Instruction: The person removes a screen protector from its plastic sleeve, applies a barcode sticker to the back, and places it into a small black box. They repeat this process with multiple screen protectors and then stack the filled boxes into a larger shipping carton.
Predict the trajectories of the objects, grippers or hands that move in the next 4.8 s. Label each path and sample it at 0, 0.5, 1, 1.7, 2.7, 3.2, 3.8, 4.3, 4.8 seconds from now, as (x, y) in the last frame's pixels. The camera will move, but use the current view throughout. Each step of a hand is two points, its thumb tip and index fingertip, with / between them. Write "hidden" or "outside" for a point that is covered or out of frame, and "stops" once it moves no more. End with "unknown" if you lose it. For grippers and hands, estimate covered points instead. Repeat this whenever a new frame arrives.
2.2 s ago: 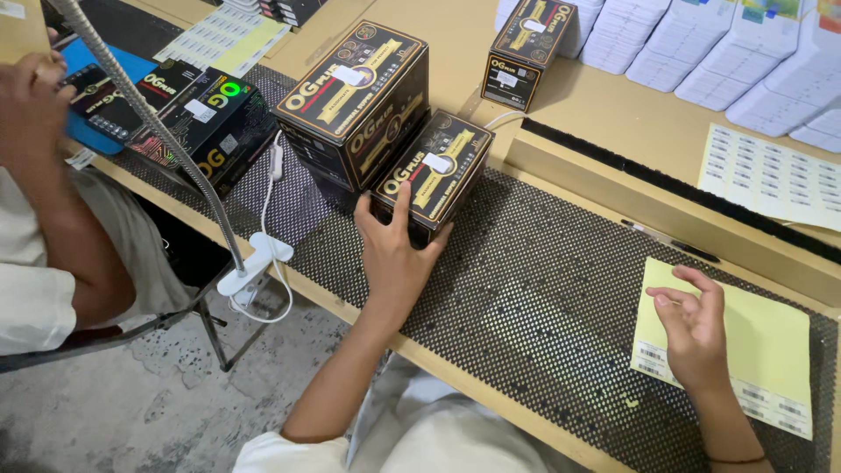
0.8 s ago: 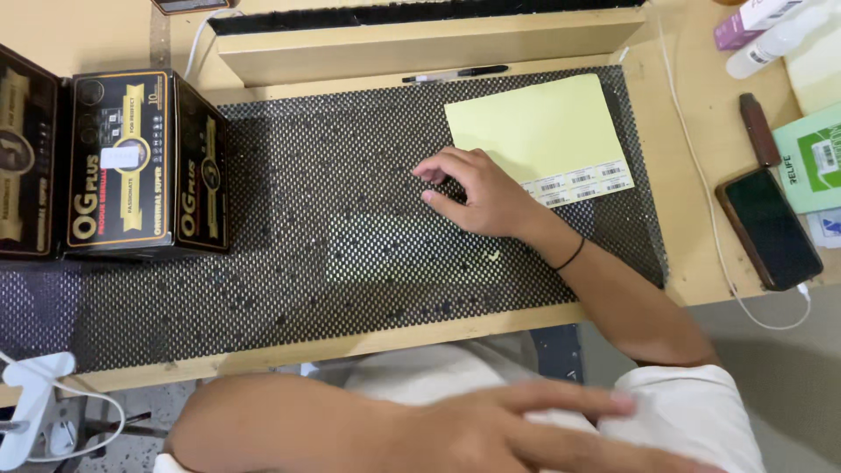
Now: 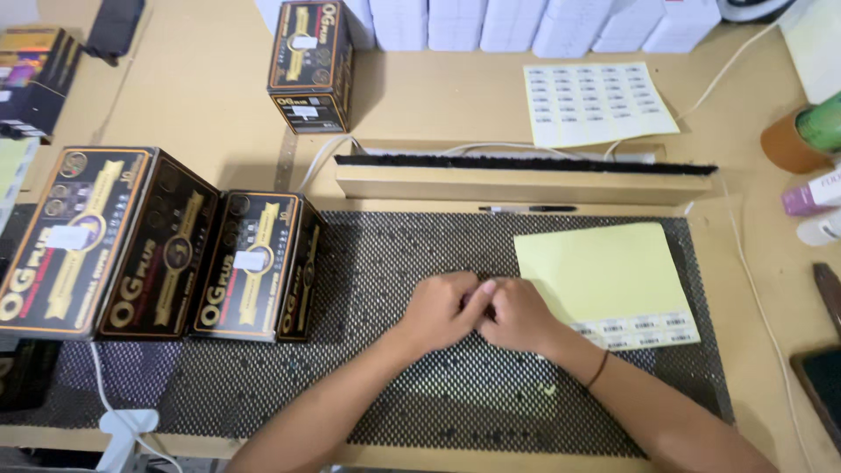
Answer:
small black OG Plus cardboard box: (311, 66) (311, 66) (312, 51) outside (496, 288) (522, 272) (542, 306) (528, 300) (512, 301)
left hand: (493, 294)/(473, 313) (397, 104)/(353, 80) (363, 106)/(291, 64) (442, 72)/(368, 2) (440, 366)/(438, 242) (482, 387)/(447, 273) (541, 411)/(533, 355) (462, 309)/(477, 277) (479, 334)/(449, 237)

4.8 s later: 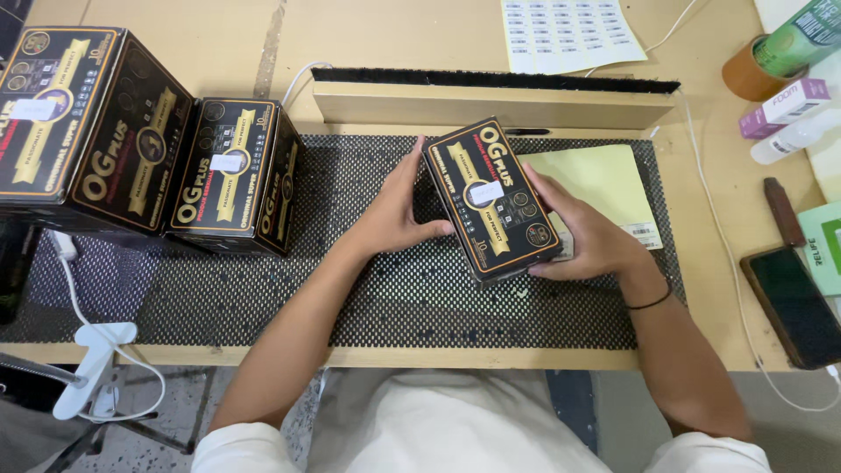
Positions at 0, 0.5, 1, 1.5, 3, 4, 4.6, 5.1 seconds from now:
small black OG Plus cardboard box: (490, 200) (474, 171) (482, 175) (479, 179) (462, 182) (478, 171) (474, 180) (474, 181)
left hand: (459, 240)/(429, 145) (458, 209)/(388, 174) (452, 215)/(403, 194) (389, 165)/(412, 144) (497, 268)/(477, 234) (463, 208)/(449, 178) (405, 175)/(381, 195) (397, 180)/(391, 210)
right hand: (529, 287)/(526, 167) (545, 191)/(556, 141) (555, 175)/(551, 135) (543, 208)/(554, 140) (484, 227)/(469, 168) (500, 126)/(518, 95) (517, 151)/(503, 122) (568, 168)/(526, 122)

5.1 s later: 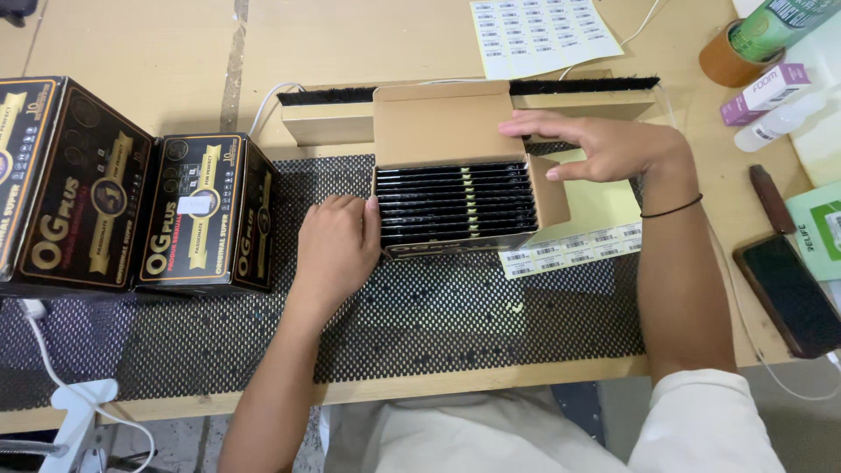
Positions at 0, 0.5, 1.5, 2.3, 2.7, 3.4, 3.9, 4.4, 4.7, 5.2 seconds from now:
small black OG Plus cardboard box: (455, 204) (455, 207) (448, 219) (489, 202) (480, 198) (402, 163) (359, 157) (312, 154) (308, 153) (314, 162)
stack of black screen protector packs: (455, 202) (455, 202) (443, 214) hidden hidden (498, 210) (547, 177) (483, 221) (467, 225) (384, 310)
left hand: (374, 210)/(372, 239) (373, 209)/(372, 237) (269, 201)/(318, 215) (516, 353)/(473, 247) (492, 292)/(438, 234) (364, 222)/(340, 205) (282, 215)/(278, 201) (271, 236)/(242, 216) (276, 255)/(230, 228) (305, 299)/(239, 261)
right hand: (551, 185)/(503, 139) (529, 188)/(498, 167) (458, 266)/(463, 173) (541, 220)/(479, 204) (546, 218)/(475, 201) (534, 219)/(488, 212) (566, 175)/(534, 172) (472, 212)/(469, 222) (456, 223)/(485, 246) (400, 211)/(419, 169)

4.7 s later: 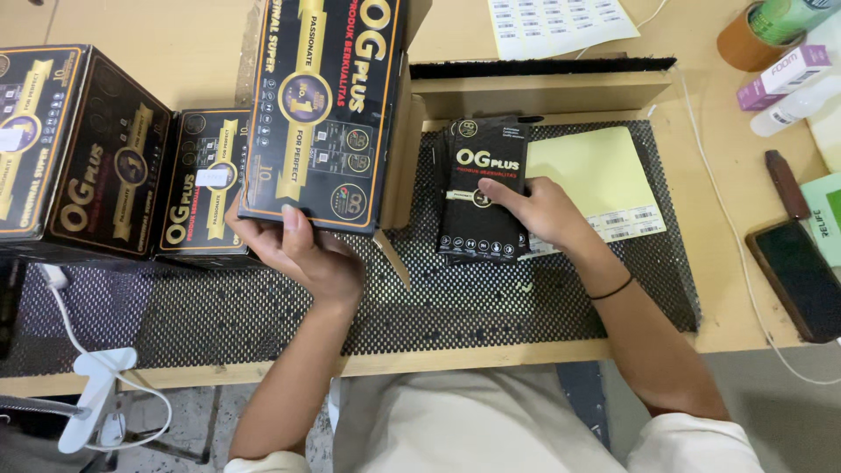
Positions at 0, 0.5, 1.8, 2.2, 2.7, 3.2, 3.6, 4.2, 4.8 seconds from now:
small black OG Plus cardboard box: (328, 112) (335, 118) (279, 189) (275, 81) (272, 172) (279, 175) (293, 168) stops
stack of black screen protector packs: (484, 188) (408, 249) (408, 249) (408, 249) (408, 249) (408, 249) (494, 186) (500, 159) (497, 176)
left hand: (296, 211)/(251, 186) (325, 254)/(260, 218) (285, 340)/(279, 269) (371, 294)/(290, 332) (372, 219)/(365, 189) (368, 201)/(352, 186) (458, 171)/(430, 152) (492, 243)/(427, 143) (492, 254)/(436, 146)
right hand: (469, 194)/(496, 220) (416, 177)/(435, 136) (467, 251)/(449, 202) (405, 213)/(397, 201) (370, 156)/(355, 156) (503, 172)/(502, 151) (528, 158)/(521, 159) (494, 229)/(516, 161) (486, 250)/(478, 223)

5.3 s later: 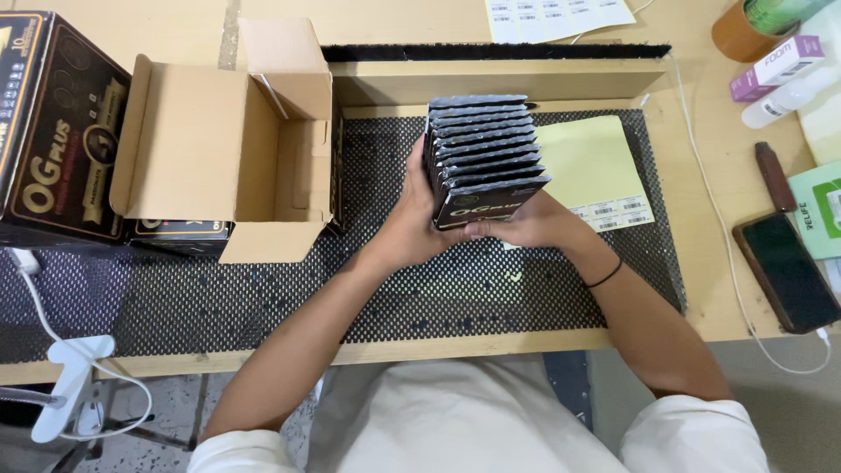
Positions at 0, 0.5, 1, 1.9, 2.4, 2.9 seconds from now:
stack of black screen protector packs: (484, 164) (445, 155) (444, 157) (455, 152) stops
yellow barcode sticker sheet: (585, 173) (585, 173) (585, 173) (551, 184) (550, 231) (460, 98)
left hand: (487, 248)/(424, 132) (479, 214)/(409, 163) (433, 165)/(402, 135) (426, 164)/(400, 134) (519, 285)/(493, 214) (432, 203)/(441, 212)
right hand: (471, 236)/(466, 221) (442, 186)/(454, 189) (422, 181)/(460, 209) (539, 170)/(549, 144) (550, 218)/(571, 180) (519, 211)/(545, 156)

